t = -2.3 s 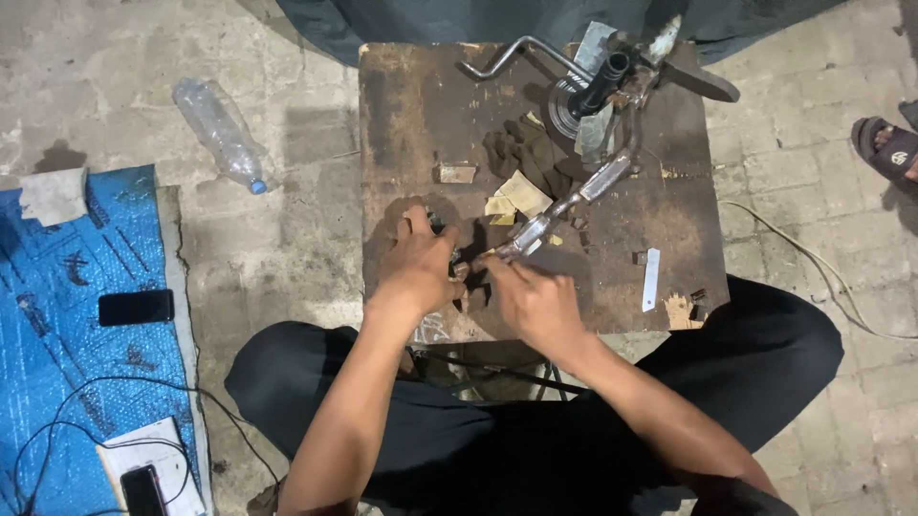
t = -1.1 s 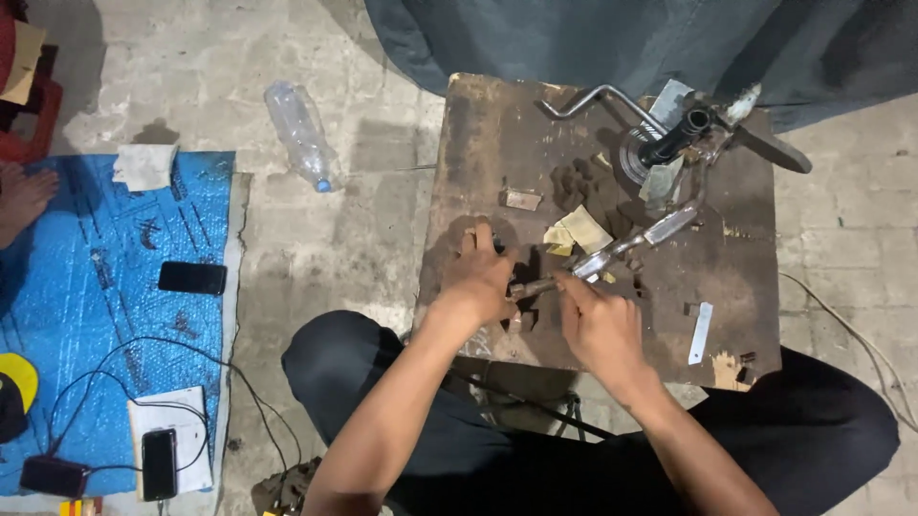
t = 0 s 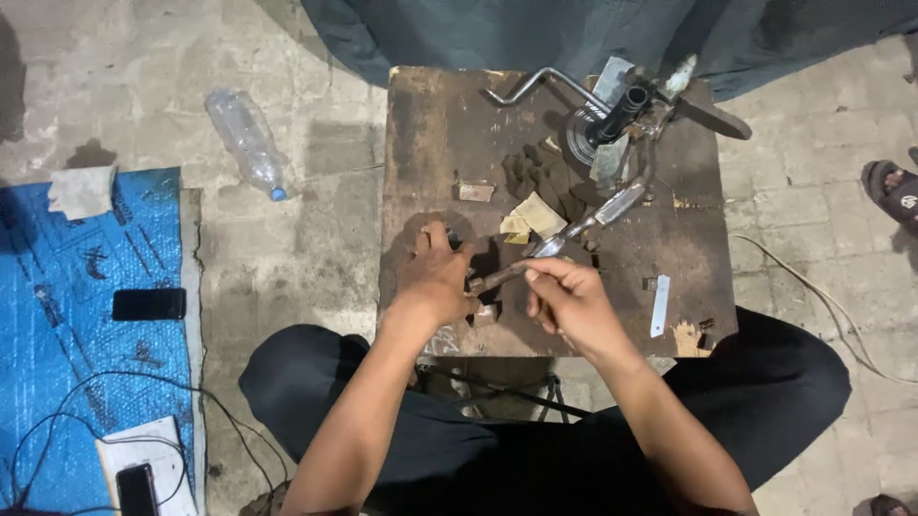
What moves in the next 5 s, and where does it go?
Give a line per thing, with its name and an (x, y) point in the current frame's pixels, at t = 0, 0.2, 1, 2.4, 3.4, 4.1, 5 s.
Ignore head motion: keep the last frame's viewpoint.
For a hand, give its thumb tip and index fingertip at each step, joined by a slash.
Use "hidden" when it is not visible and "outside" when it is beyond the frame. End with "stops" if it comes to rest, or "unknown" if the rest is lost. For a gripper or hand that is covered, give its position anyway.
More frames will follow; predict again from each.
small folded sandpaper piece: (525, 268) (532, 264) (593, 237) (582, 177) (579, 186) hidden (532, 270)
brown rag: (542, 175) (542, 175) (542, 175) (555, 189) (571, 194) (520, 177) (520, 177)
left hand: (478, 307)/(468, 256) (480, 308)/(467, 257) (506, 242)/(498, 218) (518, 203)/(555, 177) (479, 193)/(556, 184) (501, 232)/(499, 210) (518, 283)/(528, 253)
right hand: (532, 275)/(515, 267) (537, 275)/(526, 263) (607, 245)/(594, 237) (586, 192)/(580, 171) (585, 201)/(574, 189) (540, 279)/(526, 271) (546, 271)/(534, 268)

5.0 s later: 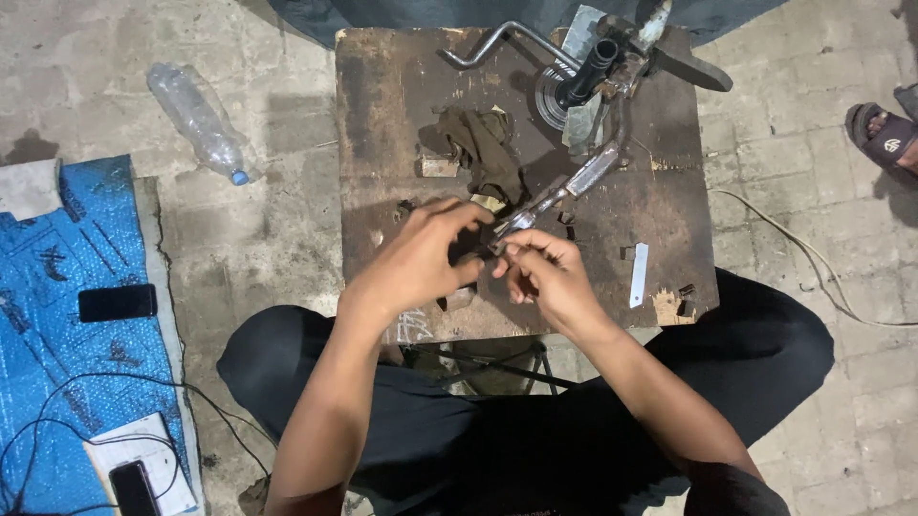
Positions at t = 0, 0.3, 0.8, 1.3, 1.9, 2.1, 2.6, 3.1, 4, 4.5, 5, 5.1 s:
bent metal footrest bar with side stand: (572, 188) (572, 188) (574, 186) (577, 186) (577, 186) (576, 185) (572, 184) (574, 175) (561, 151) (566, 156) stops
small folded sandpaper piece: (496, 248) (503, 247) (496, 242) (464, 254) (461, 254) (484, 237) (543, 195) (602, 151) (587, 115) (507, 250) hidden hidden
left hand: (478, 266)/(488, 233) (486, 260)/(488, 260) (454, 273)/(456, 239) (445, 283)/(445, 263) (445, 279)/(442, 267) (450, 279)/(444, 265) (463, 275)/(448, 264) (468, 281)/(459, 271) (486, 295)/(481, 278) (488, 307)/(484, 275) stops
right hand: (511, 249)/(498, 246) (516, 246)/(505, 244) (509, 252)/(496, 246) (477, 276)/(461, 266) (477, 279)/(459, 268) (486, 268)/(466, 256) (622, 182)/(613, 175) (609, 160)/(595, 161) (593, 118)/(580, 122) (521, 258)/(508, 259) (532, 253)/(514, 247) (512, 274)/(500, 267)

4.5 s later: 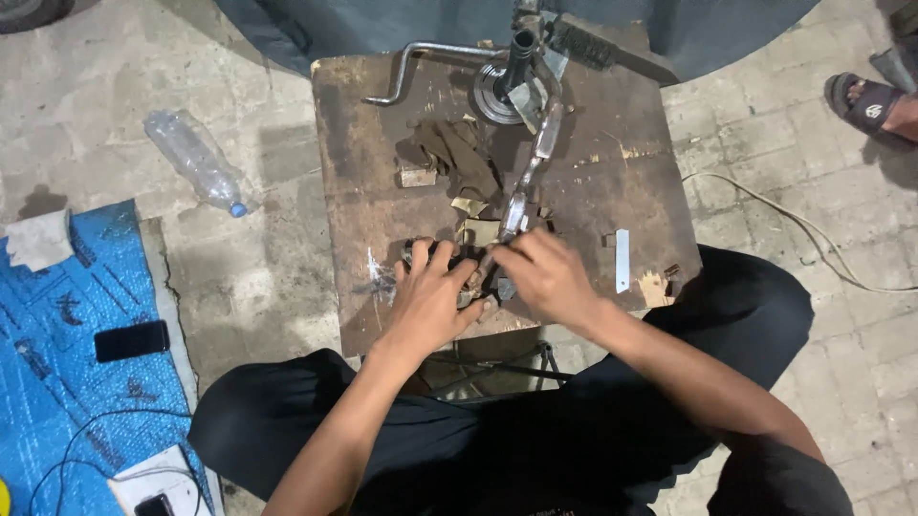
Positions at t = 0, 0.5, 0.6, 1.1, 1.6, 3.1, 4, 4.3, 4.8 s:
right hand: (504, 256)/(493, 257) (513, 248)/(496, 246) (496, 271)/(484, 266) (500, 265)/(486, 260) (511, 270)/(496, 265) (498, 269)/(478, 267) (503, 276)/(485, 269) (516, 266)/(484, 265) (521, 262)/(489, 259)

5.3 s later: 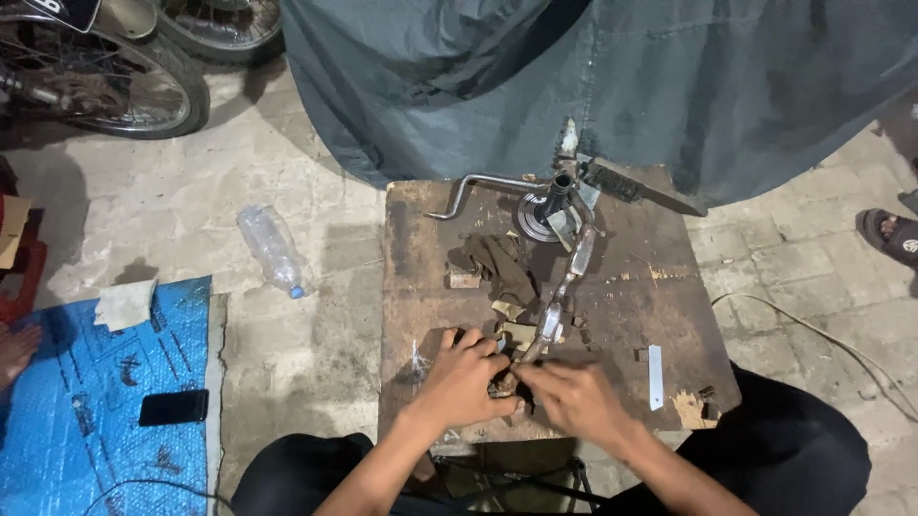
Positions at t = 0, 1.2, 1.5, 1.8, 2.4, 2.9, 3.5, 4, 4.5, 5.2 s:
right hand: (539, 376)/(515, 373) (528, 380)/(514, 372) (532, 385)/(516, 371) (535, 381)/(515, 374) (538, 374)/(518, 368) (540, 371)/(521, 364) (544, 361)/(530, 355) (533, 377)/(519, 373) (543, 380)/(526, 370) (547, 358)/(532, 351)

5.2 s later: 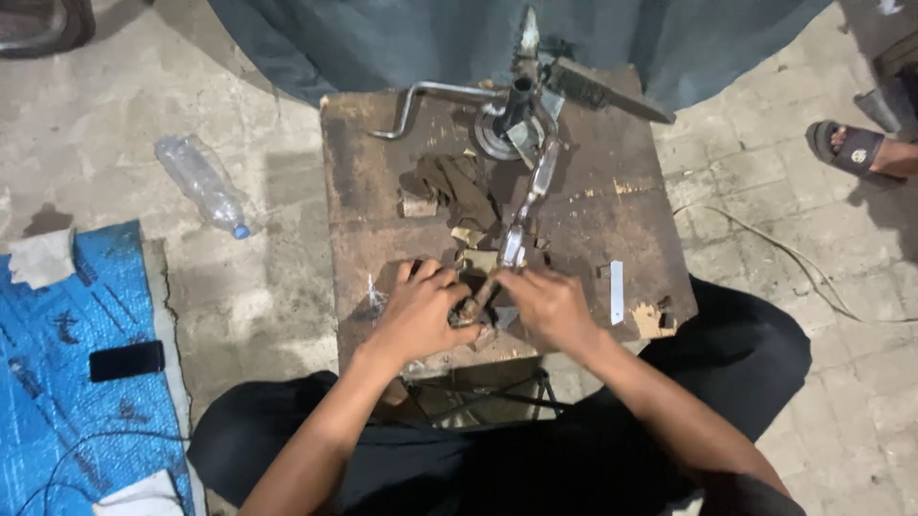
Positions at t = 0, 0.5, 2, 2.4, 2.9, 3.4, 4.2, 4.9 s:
small folded sandpaper piece: hidden hidden (493, 275) (481, 300) (487, 285) (494, 271) stops
right hand: (509, 284)/(493, 278) (502, 298)/(482, 291) (513, 289)/(499, 285) (501, 309)/(482, 307) (506, 301)/(483, 295) (512, 281)/(498, 279) (505, 295)/(488, 292) (518, 283)/(504, 278)

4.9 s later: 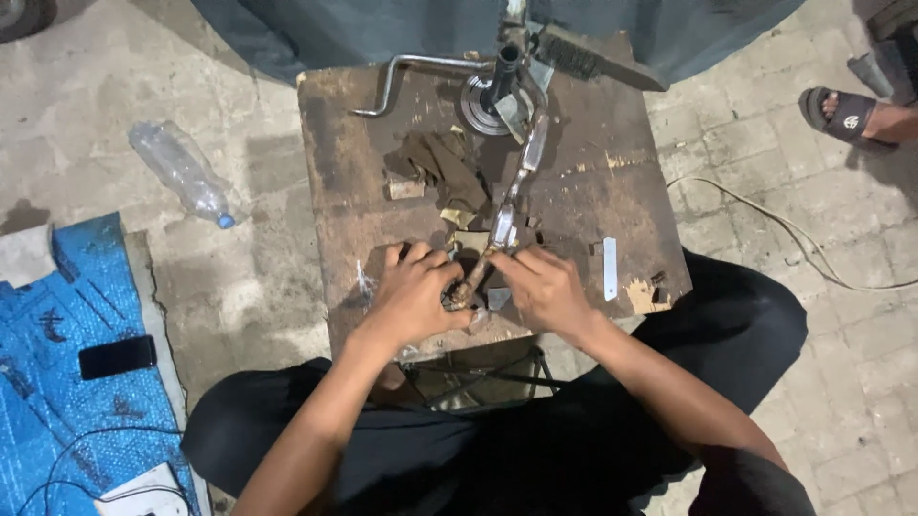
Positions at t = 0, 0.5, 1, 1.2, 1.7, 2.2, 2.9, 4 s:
small folded sandpaper piece: (489, 252) hidden hidden hidden (485, 250) (468, 273) hidden (473, 275)
right hand: (509, 264)/(495, 260) (505, 271)/(485, 265) (491, 279)/(469, 275) (491, 282)/(467, 273) (500, 261)/(485, 256) (484, 282)/(470, 282) (495, 273)/(478, 267) (477, 285)/(465, 276)

